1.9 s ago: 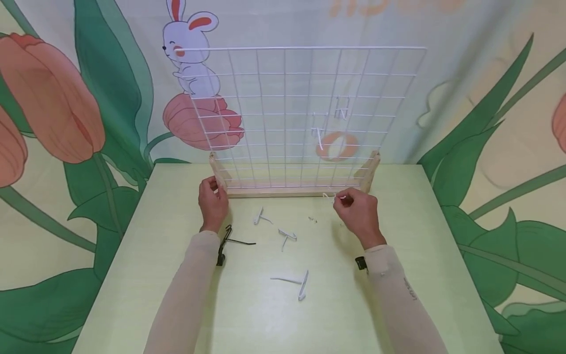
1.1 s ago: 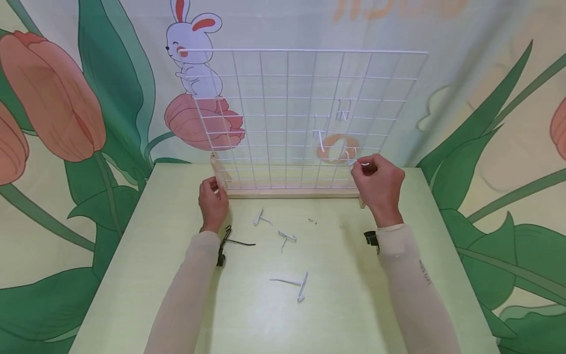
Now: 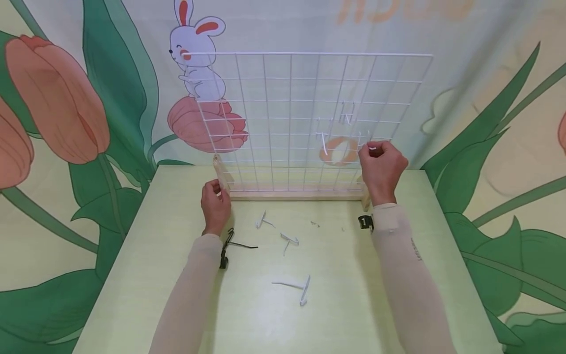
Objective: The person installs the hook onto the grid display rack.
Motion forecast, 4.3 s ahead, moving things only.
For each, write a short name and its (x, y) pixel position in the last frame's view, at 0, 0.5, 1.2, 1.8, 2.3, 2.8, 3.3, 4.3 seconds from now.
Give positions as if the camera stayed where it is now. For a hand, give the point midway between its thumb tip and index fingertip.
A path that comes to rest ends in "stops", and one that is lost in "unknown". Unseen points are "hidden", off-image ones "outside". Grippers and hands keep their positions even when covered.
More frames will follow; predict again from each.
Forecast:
right hand: (360, 148) (357, 150) (355, 152) (354, 154) (353, 164) (332, 193) (325, 214) (307, 260)

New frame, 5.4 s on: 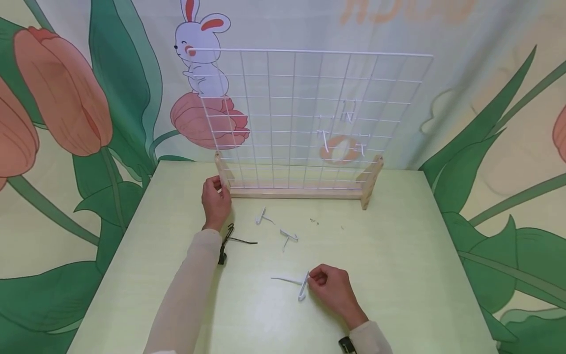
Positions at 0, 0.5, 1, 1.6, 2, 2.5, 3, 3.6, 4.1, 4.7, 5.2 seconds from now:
long white metal hook: (300, 283) (298, 282) (298, 281) (298, 281) (297, 282) (296, 284) (294, 284) (302, 275) (312, 269) (326, 259) (323, 254)
right hand: (307, 270) (304, 267) (304, 264) (305, 261) (304, 263) (300, 268) (301, 271) (310, 268) (319, 264) (328, 256) (321, 256)

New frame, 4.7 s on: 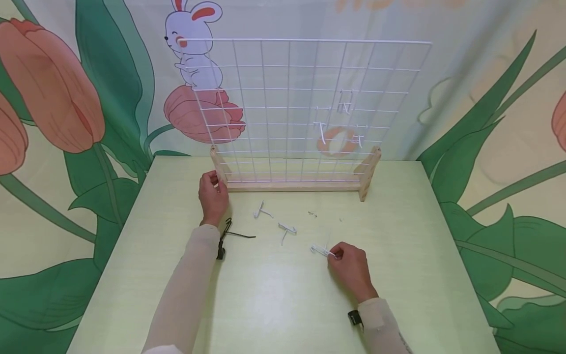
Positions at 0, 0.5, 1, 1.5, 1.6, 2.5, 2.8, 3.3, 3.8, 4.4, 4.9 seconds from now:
long white metal hook: (325, 252) (322, 247) (313, 248) (315, 251) (315, 250) (315, 250) (315, 250) (315, 248) (315, 247) (314, 245) (313, 227)
right hand: (326, 249) (320, 249) (311, 250) (317, 245) (319, 243) (316, 242) (315, 245) (315, 244) (315, 243) (315, 241) (314, 228)

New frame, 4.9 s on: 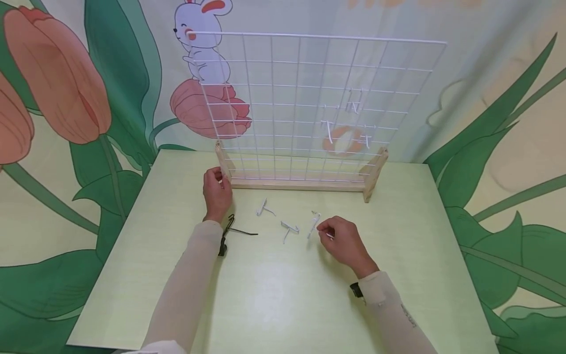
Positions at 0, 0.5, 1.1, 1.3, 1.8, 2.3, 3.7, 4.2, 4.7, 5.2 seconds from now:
long white metal hook: (317, 227) (309, 215) (299, 186) (298, 175) (291, 147) (290, 129) (285, 117) (285, 120) stops
right hand: (317, 228) (310, 215) (301, 190) (299, 181) (294, 155) (290, 135) (282, 125) (280, 127) (283, 126) (284, 137)

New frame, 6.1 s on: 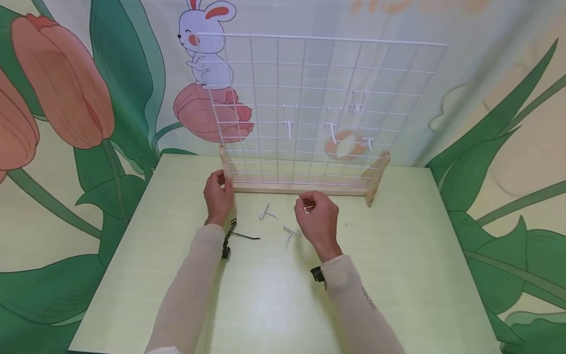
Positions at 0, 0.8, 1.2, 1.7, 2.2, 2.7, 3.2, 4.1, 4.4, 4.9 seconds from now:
right hand: (299, 197) (298, 230) (297, 232) (298, 227) (297, 222) (296, 219) (299, 224) stops

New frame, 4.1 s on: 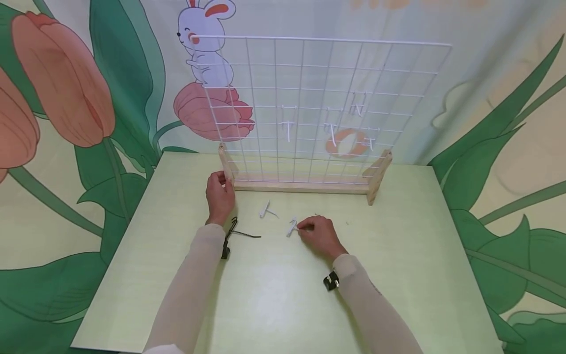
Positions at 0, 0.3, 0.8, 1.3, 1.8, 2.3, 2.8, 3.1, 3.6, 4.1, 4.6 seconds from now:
short white metal hook: (293, 227) (293, 228) (294, 227) (296, 221) (297, 201) (289, 187) (275, 161) (266, 142) (263, 114) (265, 94) (263, 91)
right hand: (297, 225) (297, 225) (299, 222) (300, 216) (302, 200) (296, 188) (281, 164) (271, 148) (268, 122) (267, 103) (263, 99)

